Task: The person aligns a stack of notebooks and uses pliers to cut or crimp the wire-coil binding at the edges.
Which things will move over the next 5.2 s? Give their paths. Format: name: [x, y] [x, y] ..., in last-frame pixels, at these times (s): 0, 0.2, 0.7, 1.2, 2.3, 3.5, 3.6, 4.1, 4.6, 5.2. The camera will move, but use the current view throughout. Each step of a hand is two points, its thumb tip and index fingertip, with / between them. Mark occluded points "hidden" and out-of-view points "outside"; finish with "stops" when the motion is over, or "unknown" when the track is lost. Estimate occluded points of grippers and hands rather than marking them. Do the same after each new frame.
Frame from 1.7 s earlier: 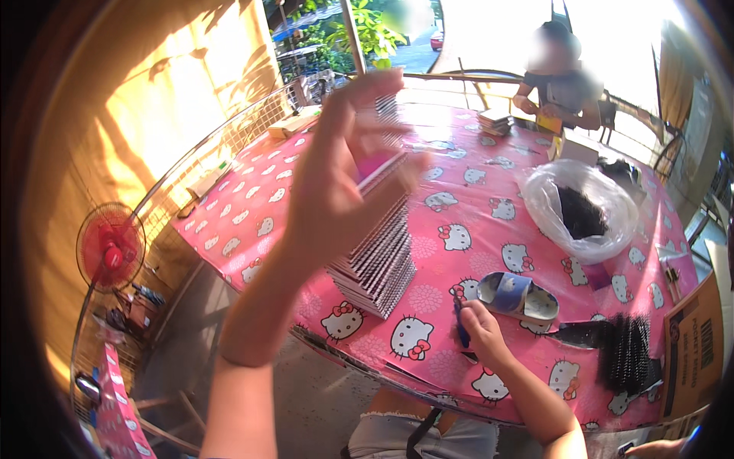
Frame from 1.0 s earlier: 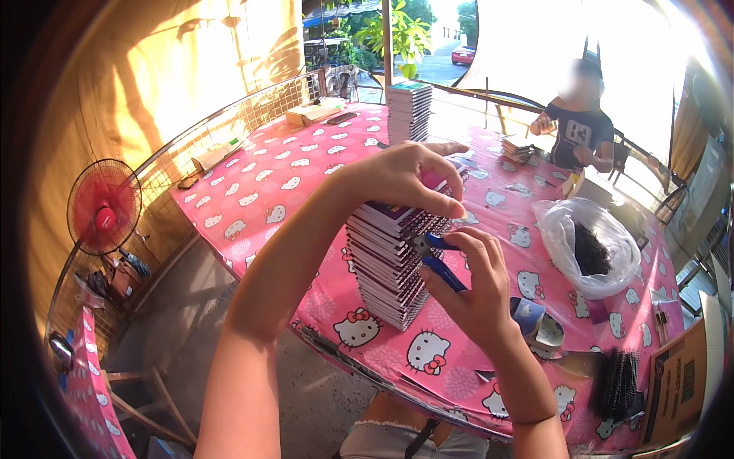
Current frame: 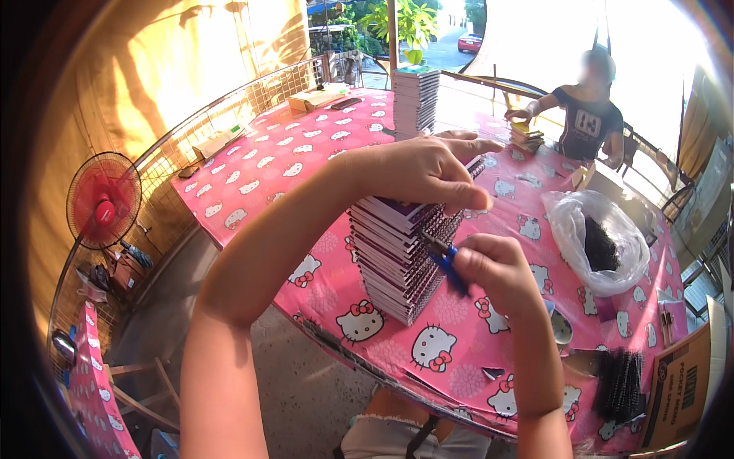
blue-handled pliers: [445, 257] [436, 263] [441, 259] [443, 272] [442, 272] [441, 287] [440, 287] [436, 290] [443, 301] [432, 289]
left hand: [479, 207]/[457, 214] [482, 201]/[444, 215] [479, 219]/[443, 221] [479, 228]/[444, 222] [473, 226]/[445, 216] [463, 216]/[440, 210] [465, 214]/[442, 208] [465, 216]/[444, 210] [446, 248]/[466, 239] [407, 246]/[409, 244]
right hand: [451, 257]/[445, 251] [447, 262]/[440, 258] [450, 270]/[450, 259] [452, 268]/[445, 264] [441, 277]/[447, 271] [432, 296]/[441, 280] [433, 306]/[451, 273] [443, 284]/[442, 281] [437, 312]/[455, 281] [428, 302]/[445, 272]

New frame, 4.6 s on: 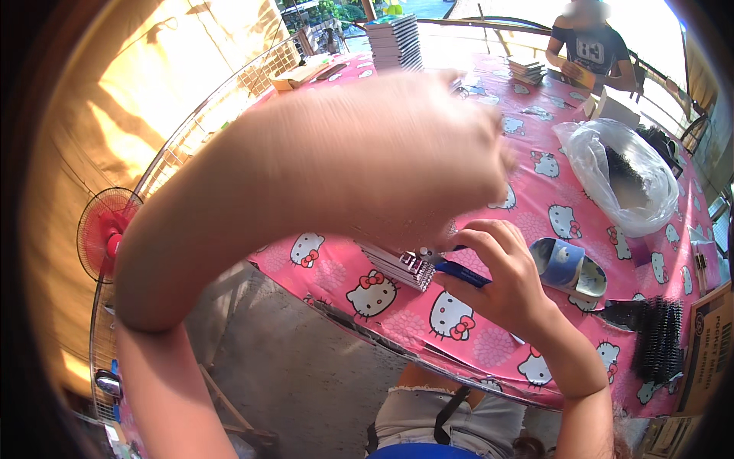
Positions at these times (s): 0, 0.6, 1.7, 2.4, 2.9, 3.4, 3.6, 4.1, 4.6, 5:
blue-handled pliers: [450, 263] [435, 251] [448, 259] [445, 264] [442, 276] [435, 274] [443, 273] [449, 263] [444, 269] [449, 273]
left hand: [435, 202]/[460, 186] [391, 207]/[395, 204] [399, 229]/[405, 216] [391, 236]/[417, 228] [394, 238]/[401, 233] [398, 236]/[405, 231] [406, 244]/[415, 236] [398, 251]/[398, 239] [408, 246]/[401, 244] [402, 248]/[411, 239]
right hand: [445, 277]/[459, 238] [433, 266]/[446, 229] [441, 280]/[454, 235] [441, 285]/[453, 245] [437, 257]/[438, 272] [430, 278]/[441, 269] [437, 293]/[450, 268] [441, 283]/[454, 259] [440, 282]/[453, 257] [445, 291]/[456, 259]

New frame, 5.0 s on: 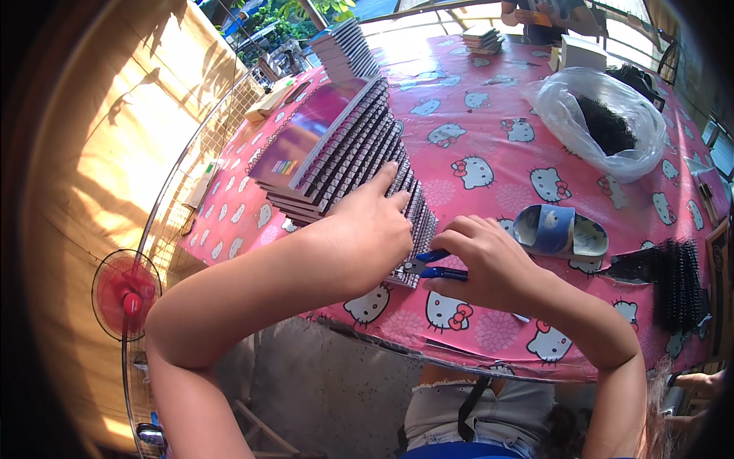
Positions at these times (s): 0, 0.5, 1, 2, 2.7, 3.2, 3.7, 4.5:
left hand: [375, 252]/[385, 241] [379, 252]/[390, 242] [379, 250]/[400, 238] [384, 260]/[388, 258] [386, 263]/[389, 256] [390, 266]/[391, 255] [390, 270]/[392, 259] [397, 276]/[397, 265]
right hand: [428, 285]/[434, 250] [417, 266]/[433, 274] [425, 282]/[434, 260] [431, 286]/[436, 250] [430, 292]/[437, 258] [426, 290]/[436, 265] [436, 290]/[442, 256] [435, 291]/[440, 261]

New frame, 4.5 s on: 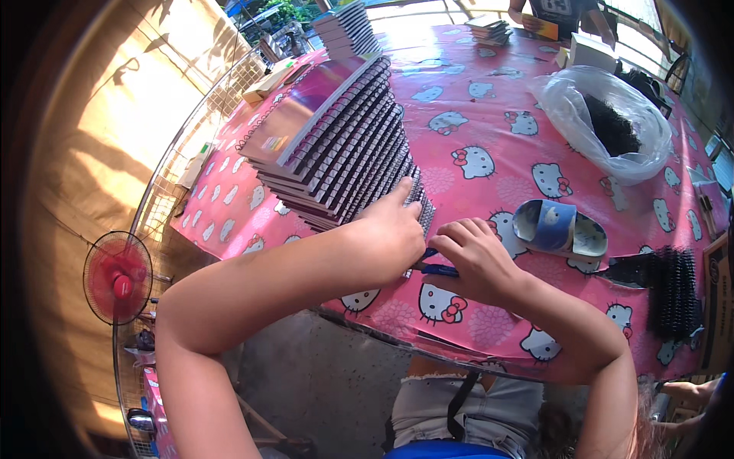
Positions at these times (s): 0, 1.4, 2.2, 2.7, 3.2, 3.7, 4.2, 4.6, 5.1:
blue-handled pliers: [429, 263] [431, 266] [438, 267] [437, 268] [451, 276] [441, 271] [448, 268] [445, 267] [450, 271]
left hand: [390, 260]/[391, 248] [385, 261]/[388, 249] [393, 265]/[396, 253] [393, 265]/[398, 250] [396, 267]/[408, 253] [404, 272]/[419, 250] [298, 232]/[310, 227] [316, 232]/[343, 206] [321, 230]/[350, 210]
right hand: [429, 278]/[436, 247] [432, 284]/[438, 250] [434, 286]/[445, 260] [438, 284]/[447, 254] [431, 276]/[453, 268] [444, 290]/[445, 258] [424, 259]/[453, 270] [449, 281]/[450, 254] [426, 264]/[455, 272]

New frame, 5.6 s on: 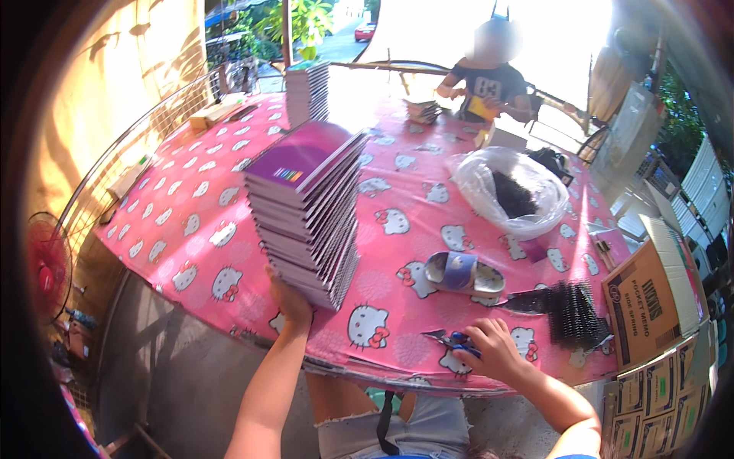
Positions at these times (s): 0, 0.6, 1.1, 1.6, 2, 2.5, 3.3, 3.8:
blue-handled pliers: [454, 341] [492, 348] [487, 344] [488, 347] [490, 347] [497, 350] [505, 355] [505, 354]
left hand: [263, 268]/[285, 252] [266, 270]/[274, 251] [263, 257]/[273, 251] [255, 265]/[272, 254] [263, 271]/[278, 254] [275, 282]/[291, 267] [311, 335]/[311, 310] [323, 330]/[321, 306]
right hand: [458, 355]/[467, 332] [487, 358]/[500, 336] [483, 355]/[496, 331] [483, 358]/[497, 333] [484, 360]/[497, 337] [492, 363]/[505, 339] [497, 365]/[514, 342] [498, 365]/[514, 342]

